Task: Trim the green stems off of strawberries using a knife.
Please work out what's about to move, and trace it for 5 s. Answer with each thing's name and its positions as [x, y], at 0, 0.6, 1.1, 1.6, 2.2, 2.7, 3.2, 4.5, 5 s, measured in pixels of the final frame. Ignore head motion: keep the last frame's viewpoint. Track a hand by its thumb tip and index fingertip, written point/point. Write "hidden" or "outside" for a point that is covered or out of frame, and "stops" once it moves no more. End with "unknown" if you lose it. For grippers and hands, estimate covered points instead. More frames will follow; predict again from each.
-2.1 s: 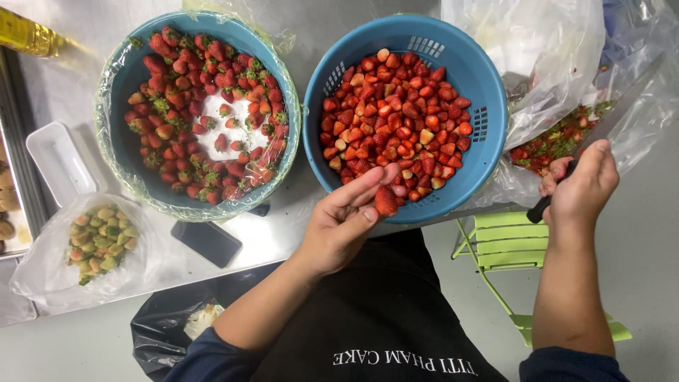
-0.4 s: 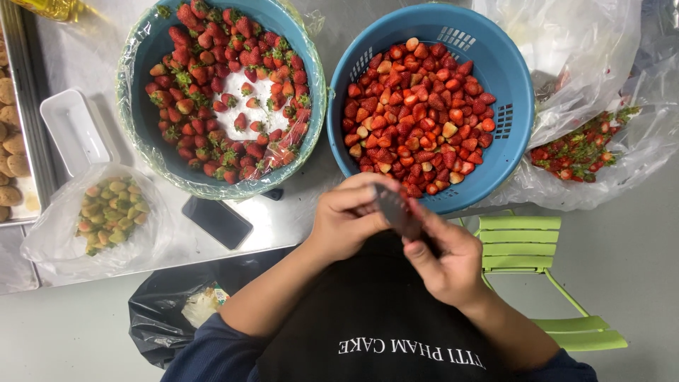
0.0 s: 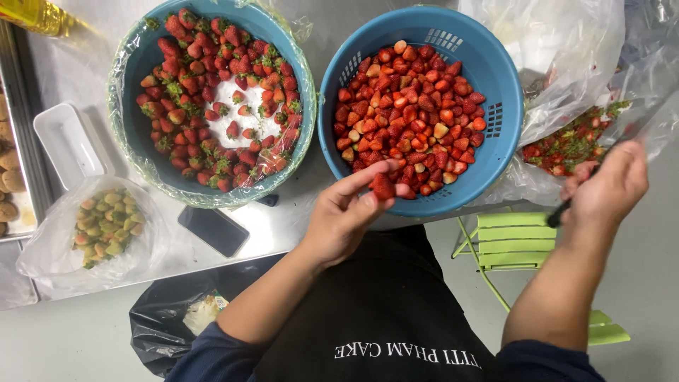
black-handled knife with perforated blade: [607, 157] [496, 196] [397, 238] [396, 238] [560, 173] [552, 154] [467, 169] [369, 205] [384, 218]
red strawberry: [382, 188] [394, 196] [391, 207] [391, 211] [396, 200] [397, 188] hidden hidden hidden
small red strawberry: hidden hidden hidden hidden hidden hidden hidden [355, 196] [370, 207]
left hand: [374, 195]/[386, 165] [385, 210]/[387, 181] [385, 224]/[385, 196] [383, 226]/[391, 202] [382, 197]/[400, 175] [386, 195]/[400, 168] [292, 124]/[279, 90] [353, 212]/[347, 194] [367, 216]/[366, 197]
right hand: [645, 150]/[595, 164] [485, 213]/[493, 173] [399, 258]/[405, 201] [401, 262]/[403, 208] [558, 191]/[531, 193] [549, 170]/[536, 171] [469, 196]/[463, 166] [385, 234]/[368, 181] [403, 251]/[386, 192]

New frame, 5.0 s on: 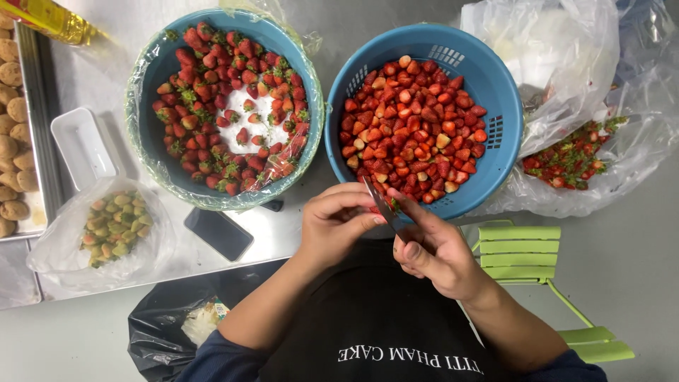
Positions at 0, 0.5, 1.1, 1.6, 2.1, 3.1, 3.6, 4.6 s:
black-handled knife with perforated blade: [390, 218] [560, 168] [609, 158] [448, 161] [390, 170] [383, 199] [595, 170] [391, 230]
small red strawberry: [377, 208] [399, 186] hidden hidden hidden hidden hidden hidden
red strawberry: hidden hidden hidden hidden hidden [376, 203] [377, 187] [386, 199]
left hand: [375, 217]/[373, 198] [384, 181]/[405, 173] [347, 147]/[338, 122] [289, 92]/[295, 74] [297, 98]/[289, 87] [372, 210]/[369, 198] [371, 198]/[368, 164] [378, 211]/[379, 186]
right hand: [409, 248]/[393, 193] [572, 178]/[536, 189] [632, 144]/[609, 149] [452, 169]/[435, 172] [398, 188]/[387, 155] [398, 229]/[388, 187] [630, 160]/[611, 152] [396, 251]/[399, 196]

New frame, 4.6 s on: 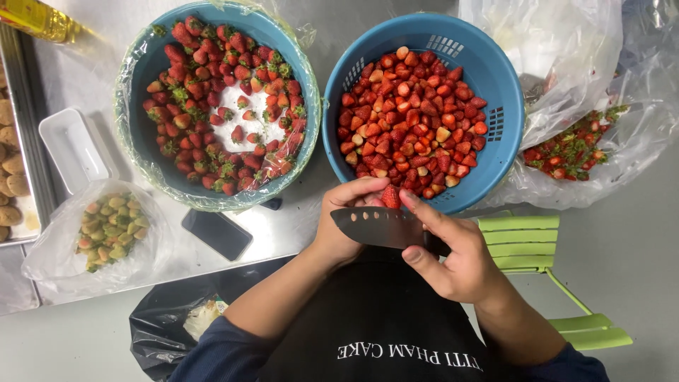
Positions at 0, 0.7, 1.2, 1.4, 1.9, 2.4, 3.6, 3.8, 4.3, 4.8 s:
black-handled knife with perforated blade: [399, 230] [386, 232] [385, 240] [387, 236] [390, 229] [416, 191] [393, 214] [392, 215] [390, 217] [390, 211]
red strawberry: [390, 197] [388, 199] [383, 211] [386, 209] [393, 205] [384, 200] [389, 188] [389, 191] stops
left hand: [383, 209]/[383, 184] [374, 202]/[383, 188] [373, 221]/[381, 201] [375, 222]/[383, 200] [383, 231]/[390, 197] [379, 208]/[386, 180] [375, 205]/[381, 177] [380, 212]/[381, 180] [382, 209]/[382, 192] [378, 204]/[379, 187]
right hand: [405, 251]/[407, 195] [391, 252]/[395, 198] [395, 262]/[396, 213] [394, 265]/[397, 207] [394, 255]/[404, 200] [425, 225]/[426, 188] [397, 239]/[408, 182] [395, 235]/[404, 186] [395, 243]/[398, 188] [403, 239]/[397, 187]

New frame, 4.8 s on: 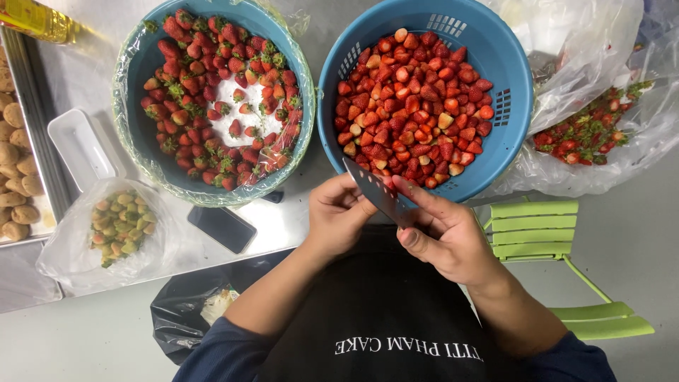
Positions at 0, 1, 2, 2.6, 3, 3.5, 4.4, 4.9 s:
black-handled knife with perforated blade: [390, 206] [495, 180] [592, 147] [448, 140] [400, 173] [361, 215] [378, 201] [642, 140]
red strawberry: [384, 185] [395, 170] hidden hidden hidden hidden hidden hidden
red strawberry with pale top: hidden hidden hidden hidden [280, 127] [349, 191] [361, 167] [366, 156]
left hand: [378, 198]/[379, 180] [388, 178]/[389, 156] [245, 116]/[244, 103] [243, 76]/[239, 73] [279, 143]/[272, 119] [341, 211]/[337, 182] [367, 208]/[371, 183] [348, 156]/[372, 156]
right hand: [403, 235]/[398, 180] [503, 194]/[485, 186] [623, 139]/[595, 150] [454, 169]/[443, 145] [416, 189]/[391, 167] [375, 243]/[374, 178] [392, 230]/[389, 182] outside/[638, 117]

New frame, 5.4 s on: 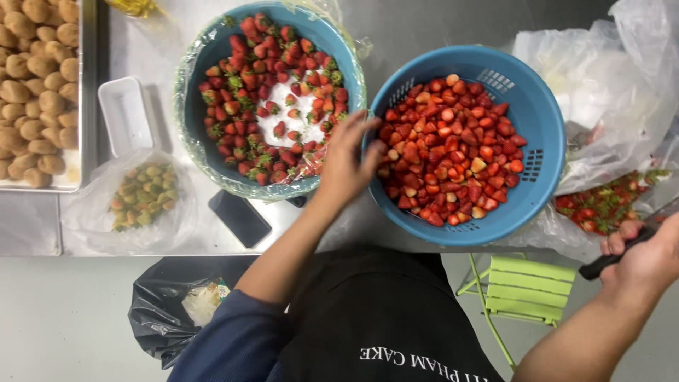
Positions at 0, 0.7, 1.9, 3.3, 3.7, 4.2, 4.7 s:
black-handled knife with perforated blade: [652, 226] [515, 194] [422, 228] [425, 229] [551, 200] [645, 216] [638, 226]
pale orange-red strawberry: hidden hidden [407, 211] [414, 226] [405, 193] [407, 150] hidden
left hand: [381, 146]/[375, 118] [309, 95]/[306, 81] [399, 226]/[404, 199] [411, 231]/[414, 214] [389, 191]/[410, 177] [397, 150]/[410, 150] [310, 78]/[323, 49]
right hand: outside/[640, 230] [523, 204]/[512, 186] [442, 260]/[425, 201] [430, 259]/[427, 209] [561, 215]/[542, 189] [669, 204]/[635, 214] [649, 206]/[633, 221]

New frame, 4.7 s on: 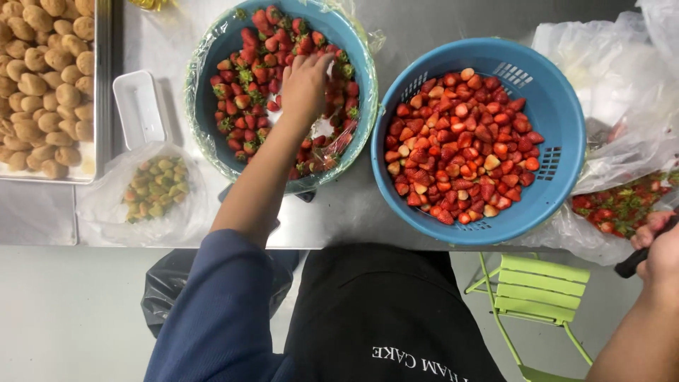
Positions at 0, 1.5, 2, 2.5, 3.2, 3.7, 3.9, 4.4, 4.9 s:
black-handled knife with perforated blade: [663, 233] [432, 261] [475, 270] [650, 236] [678, 232] [606, 272] [606, 262] [603, 273] outside
bright red strawberry: hidden [432, 234] [486, 258] [528, 232] [580, 224] [566, 235] [570, 235] [572, 239] [593, 225]
left hand: [318, 83]/[331, 54] [420, 248]/[419, 226] [471, 259]/[474, 252] [516, 229]/[530, 215] [571, 230]/[572, 209] [567, 246]/[560, 217] [566, 251]/[568, 228] [563, 248]/[571, 225] [585, 237]/[588, 212]
right hand: [677, 213]/[658, 229] [441, 296]/[450, 232] [479, 299]/[495, 250] [656, 249]/[614, 263] [669, 243]/[672, 205] [612, 294]/[621, 236] [606, 289]/[626, 238] [613, 301]/[603, 239] outside/[641, 222]

